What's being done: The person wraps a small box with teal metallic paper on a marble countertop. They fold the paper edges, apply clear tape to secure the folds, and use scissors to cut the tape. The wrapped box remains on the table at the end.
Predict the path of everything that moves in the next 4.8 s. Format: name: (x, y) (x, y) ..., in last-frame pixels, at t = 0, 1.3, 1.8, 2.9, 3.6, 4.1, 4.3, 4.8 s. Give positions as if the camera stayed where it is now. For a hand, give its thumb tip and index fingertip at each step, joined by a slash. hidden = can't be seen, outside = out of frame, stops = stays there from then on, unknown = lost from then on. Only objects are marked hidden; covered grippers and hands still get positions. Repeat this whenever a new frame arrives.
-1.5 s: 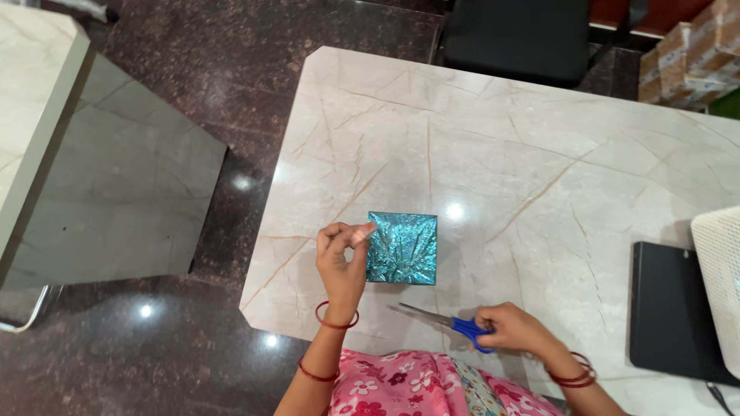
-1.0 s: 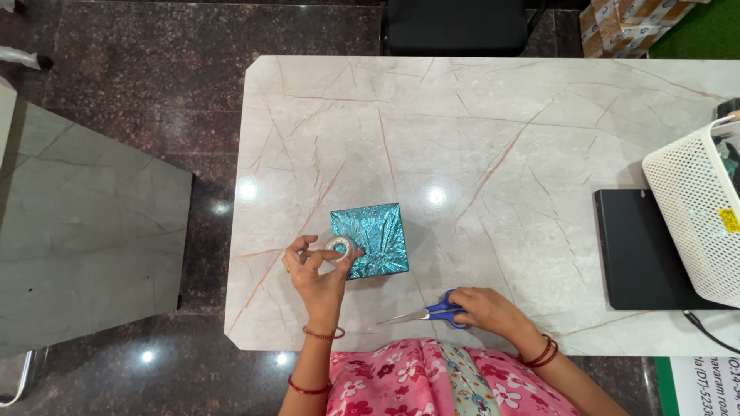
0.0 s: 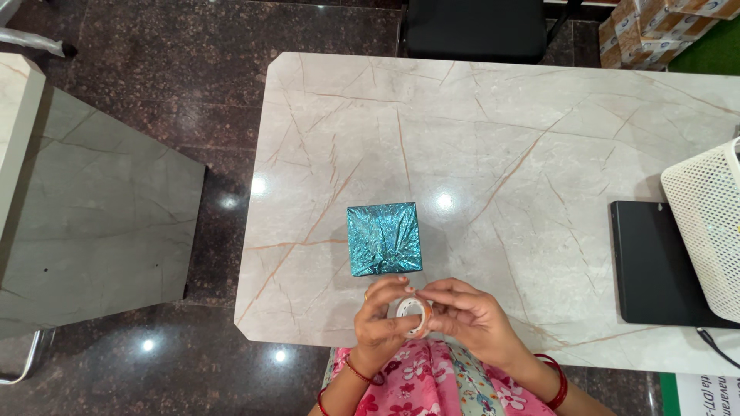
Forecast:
small roll of clear tape: (413, 317) (430, 313) (428, 321) (426, 321) (421, 314) (418, 305) (416, 308) (407, 309)
left hand: (425, 322)/(422, 321) (424, 323)/(426, 322) (417, 315)/(416, 320) (409, 316)/(399, 327) (407, 310)/(398, 320) (407, 314)/(411, 305) (406, 317)/(406, 308) (399, 313)/(398, 310)
right hand: (434, 320)/(419, 293) (455, 323)/(452, 308) (441, 330)/(434, 319) (433, 343)/(440, 321) (430, 330)/(433, 313) (421, 301)/(417, 308) (420, 298)/(416, 307) (414, 299)/(403, 305)

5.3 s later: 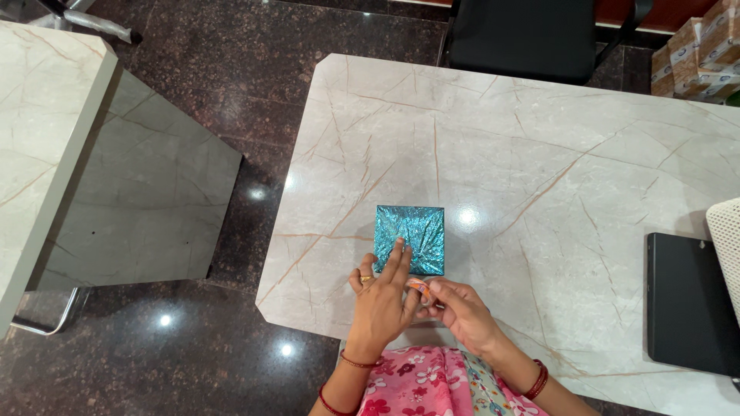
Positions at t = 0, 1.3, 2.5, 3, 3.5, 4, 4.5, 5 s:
small roll of clear tape: (420, 292) (426, 298) (429, 296) (422, 296) (435, 309) (436, 306) (432, 318) (437, 291)
left hand: (413, 290)/(402, 249) (413, 293)/(420, 273) (414, 290)/(420, 271) (413, 290)/(422, 272) (422, 297)/(430, 283) (426, 294)/(434, 281) (428, 308)/(439, 303) (446, 328)/(435, 288)
right hand: (438, 286)/(420, 292) (436, 299)/(423, 297) (443, 298)/(428, 295) (436, 299)/(428, 290) (440, 303)/(441, 299) (448, 305)/(438, 293) (446, 305)/(449, 300) (449, 278)/(444, 278)

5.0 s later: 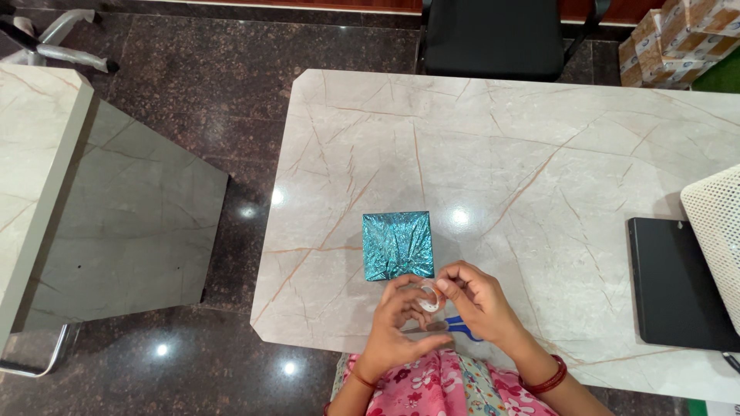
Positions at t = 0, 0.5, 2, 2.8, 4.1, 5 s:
small roll of clear tape: (430, 298) (426, 303) (403, 280) stops
left hand: (442, 334)/(428, 295) (429, 320)/(421, 309) (409, 272)/(411, 257) stops
right hand: (441, 284)/(437, 284) (442, 284)/(437, 285) (425, 217)/(432, 218) (423, 218)/(430, 218) (420, 218)/(437, 206) (424, 217)/(438, 209)

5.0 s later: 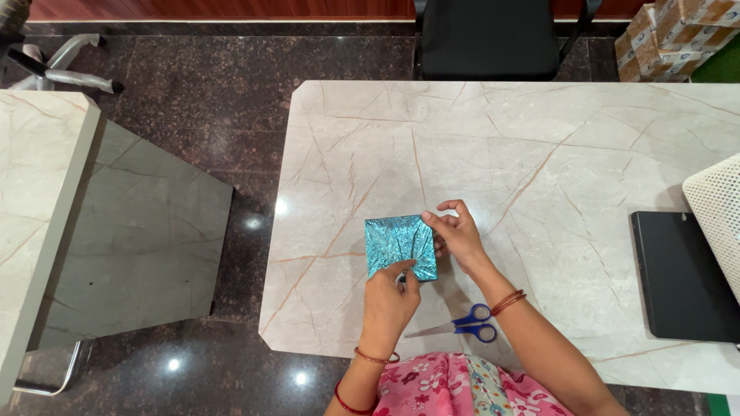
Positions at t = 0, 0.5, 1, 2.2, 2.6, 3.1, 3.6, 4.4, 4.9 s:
blue-handled scissors: (453, 327) (453, 327) (453, 327) (512, 287) (470, 293) (461, 293) (453, 297) (474, 328) (454, 333)
small roll of clear tape: (401, 281) (402, 282) (403, 279) (399, 285) (400, 290) (403, 294) (404, 298) (352, 313) (348, 248)
left hand: (412, 273)/(413, 262) (412, 284)/(394, 264) (411, 279)/(392, 261) (408, 286)/(400, 272) (408, 284)/(401, 274) (410, 296)/(401, 280) (408, 300)/(400, 282) (352, 310)/(342, 290) (419, 266)/(357, 224)
right hand: (424, 219)/(438, 211) (409, 262)/(441, 215) (410, 265)/(430, 211) (545, 324)/(526, 321) (501, 315)/(501, 325) (495, 314)/(492, 325) (484, 319)/(478, 327) (503, 340)/(509, 328) (483, 346)/(487, 334)

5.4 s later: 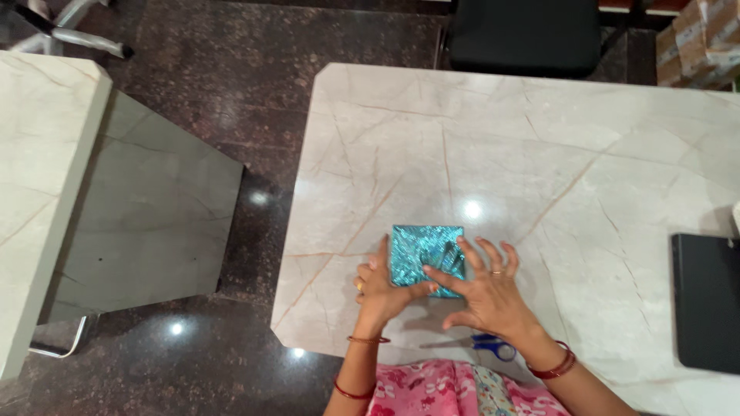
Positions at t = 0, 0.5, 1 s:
left hand: (435, 293)/(380, 239) (423, 267)/(378, 234) (379, 252)/(382, 242)
right hand: (438, 329)/(427, 270) (413, 325)/(411, 258) (491, 246)/(475, 227)

